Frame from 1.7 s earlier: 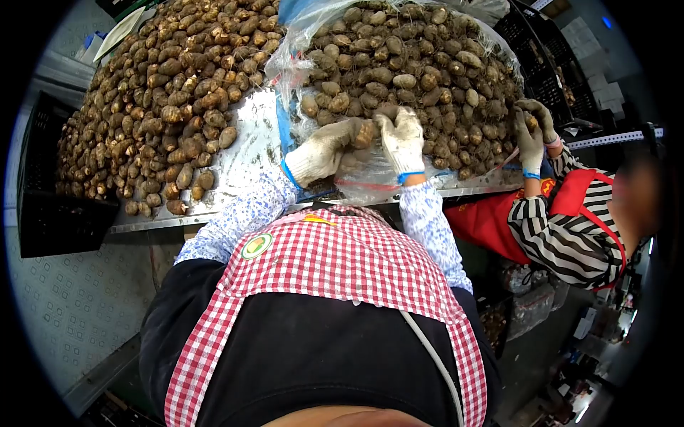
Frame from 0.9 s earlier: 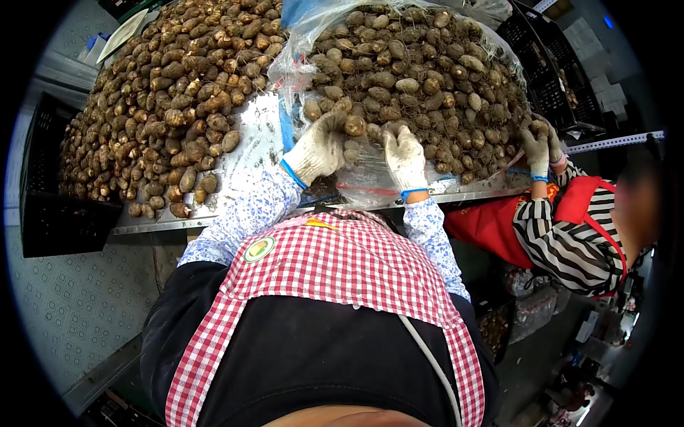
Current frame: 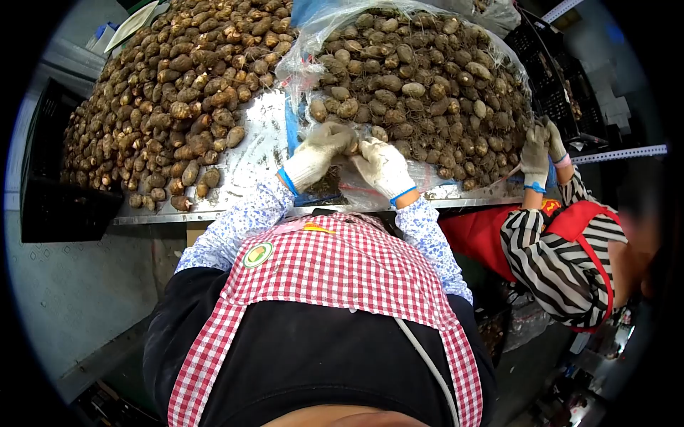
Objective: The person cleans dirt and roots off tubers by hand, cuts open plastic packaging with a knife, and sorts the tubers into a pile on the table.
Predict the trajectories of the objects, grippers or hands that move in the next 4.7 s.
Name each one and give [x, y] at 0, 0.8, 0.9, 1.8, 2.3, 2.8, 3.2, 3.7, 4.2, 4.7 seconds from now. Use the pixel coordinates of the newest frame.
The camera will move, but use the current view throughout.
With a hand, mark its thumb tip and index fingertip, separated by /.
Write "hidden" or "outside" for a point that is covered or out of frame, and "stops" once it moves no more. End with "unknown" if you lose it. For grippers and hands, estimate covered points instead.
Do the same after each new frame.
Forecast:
oval brown taro tuber: [347, 108] [347, 108] [347, 108] [346, 114] [344, 115] [353, 121] [361, 124] [351, 130] [366, 130] [359, 131]
left hand: [343, 136]/[344, 135] [190, 45]/[200, 40] [282, 78]/[278, 80] [329, 101]/[347, 111] [325, 106]/[343, 106] [335, 111]/[351, 113] [340, 111]/[350, 113] [338, 105]/[349, 111] [352, 120]/[366, 120] [366, 148]/[364, 122]
right hand: [356, 154]/[365, 151] [342, 124]/[361, 102] [342, 126]/[358, 100] [365, 114]/[376, 106] [355, 146]/[360, 145] [354, 136]/[367, 140] [359, 133]/[370, 114] [350, 145]/[358, 119] [367, 138]/[371, 115] [372, 140]/[376, 133]

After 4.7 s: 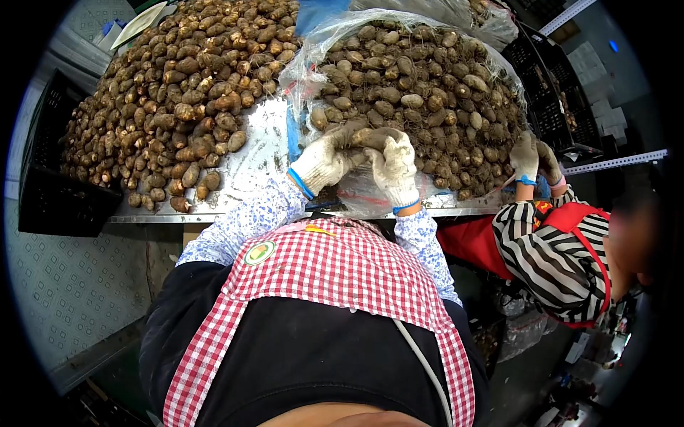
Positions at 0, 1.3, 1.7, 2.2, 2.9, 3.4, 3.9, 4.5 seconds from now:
oval brown taro tuber: [359, 139] [359, 132] [360, 126] [358, 124] [347, 135] [337, 137] [332, 140] [293, 141]
left hand: [366, 155]/[365, 130] [359, 141]/[368, 133] [346, 126]/[358, 119] [346, 125]/[359, 119] [342, 118]/[365, 119] [320, 111]/[351, 117] [320, 117]/[342, 120] [288, 126]/[305, 128]
right hand: [372, 147]/[377, 140] [366, 136]/[364, 133] [361, 136]/[372, 140] [359, 138]/[372, 141] [349, 146]/[363, 136] [376, 138]/[386, 133] [374, 131]/[387, 140] [338, 122]/[341, 109]

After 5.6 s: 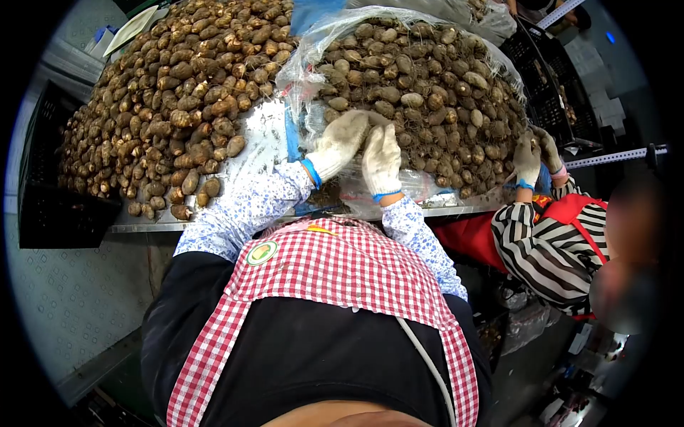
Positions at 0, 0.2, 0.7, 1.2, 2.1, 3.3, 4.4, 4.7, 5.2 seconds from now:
brown taro tuber with pale tip: hidden hidden [361, 127] [348, 125] [349, 134] [354, 133] [321, 158] hidden hidden
elongated brown taro tuber: hidden hidden [335, 105] [335, 105] [335, 105] [335, 105] [335, 105] [323, 113] [329, 106]
left hand: [361, 123]/[366, 118] [363, 122]/[366, 109] [348, 111]/[365, 119] [329, 117]/[352, 116] [337, 117]/[360, 118] [342, 117]/[362, 113] [318, 143]/[333, 138] [155, 74]/[165, 60] [320, 111]/[333, 107]
right hand: [370, 137]/[375, 122] [377, 124]/[361, 118] [362, 136]/[372, 131] [375, 137]/[382, 130] [367, 138]/[378, 135] [375, 132]/[386, 131] [373, 144]/[377, 136] [329, 119]/[342, 111] [342, 115]/[369, 114]

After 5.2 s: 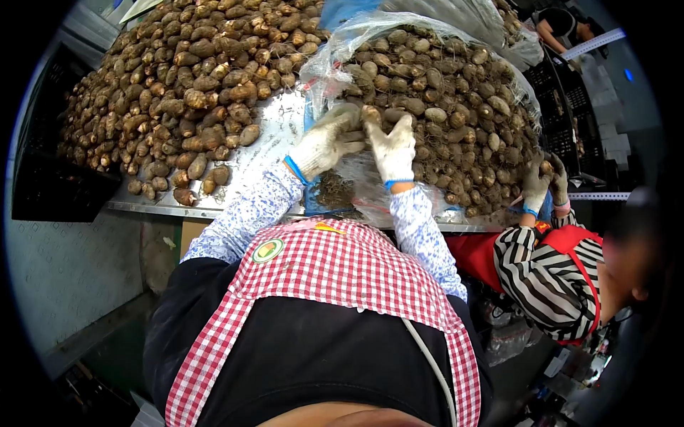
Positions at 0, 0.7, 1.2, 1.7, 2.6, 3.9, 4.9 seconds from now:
elongated brown taro tuber: [371, 115] [396, 156] [395, 152] [397, 158] [400, 170] [447, 203] [442, 221]
left hand: [348, 114]/[360, 111] [375, 131]/[384, 148] [375, 140]/[380, 149] [377, 139]/[382, 133] [386, 144]/[390, 152] [394, 149]/[402, 148] [393, 173]/[400, 161]
right hand: [369, 120]/[394, 123] [369, 158]/[381, 140] [382, 154]/[391, 143] [383, 143]/[384, 145] [392, 156]/[386, 149] [407, 179]/[421, 156] [405, 173]/[408, 165]

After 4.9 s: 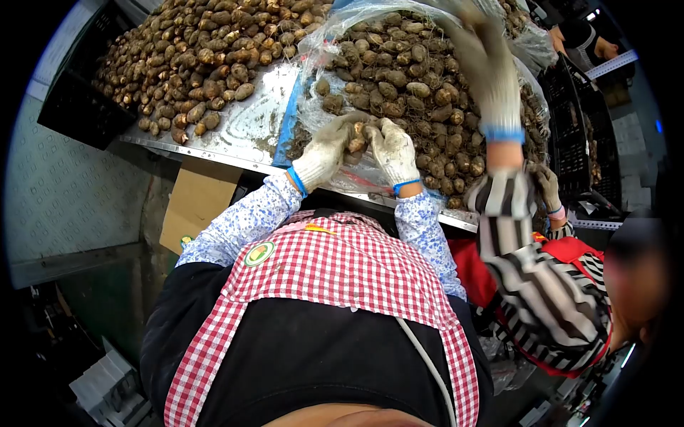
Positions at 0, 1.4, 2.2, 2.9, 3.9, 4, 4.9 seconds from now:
hairy taro tuber with white end: hidden [347, 91] [345, 99] [337, 94] [336, 105] stops
left hand: [350, 123]/[363, 116] [302, 64]/[317, 77] [321, 75]/[337, 71] [328, 89]/[337, 78] [322, 91]/[338, 93] [321, 89]/[337, 93] [324, 95]/[339, 98]
right hand: [367, 129]/[374, 125] [338, 84]/[338, 71] [361, 84]/[370, 85] [340, 104]/[341, 92] [341, 108]/[350, 109] [330, 105]/[337, 108] [355, 111]/[360, 111]

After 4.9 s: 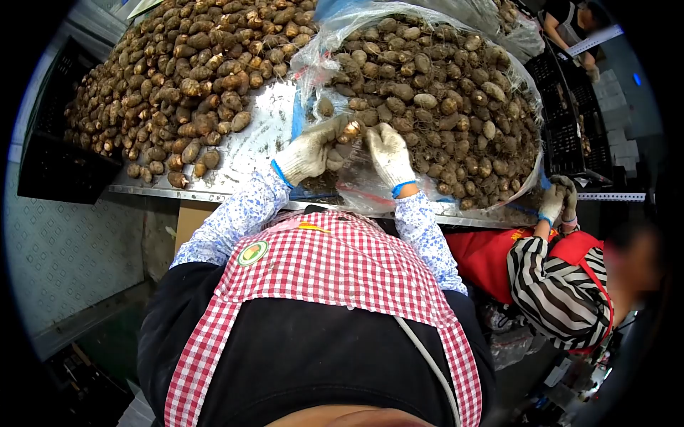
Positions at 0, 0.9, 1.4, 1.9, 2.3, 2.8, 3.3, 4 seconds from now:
rough brown taro tuber: hidden hidden [364, 128] [374, 134] [360, 142] [357, 140] [355, 141] [351, 134]
left hand: [338, 125]/[353, 126] [348, 153]/[354, 119] [351, 159]/[362, 113] [353, 156]/[357, 108] [360, 166]/[368, 115] [359, 161]/[370, 113] [353, 161]/[373, 119] [355, 149]/[364, 116]
right hand: [369, 135]/[372, 133] [374, 128]/[382, 131] [348, 142]/[354, 132] [363, 138]/[369, 131] [370, 121]/[380, 118] [366, 131]/[379, 128] [359, 143]/[364, 141] [356, 144]/[363, 136]

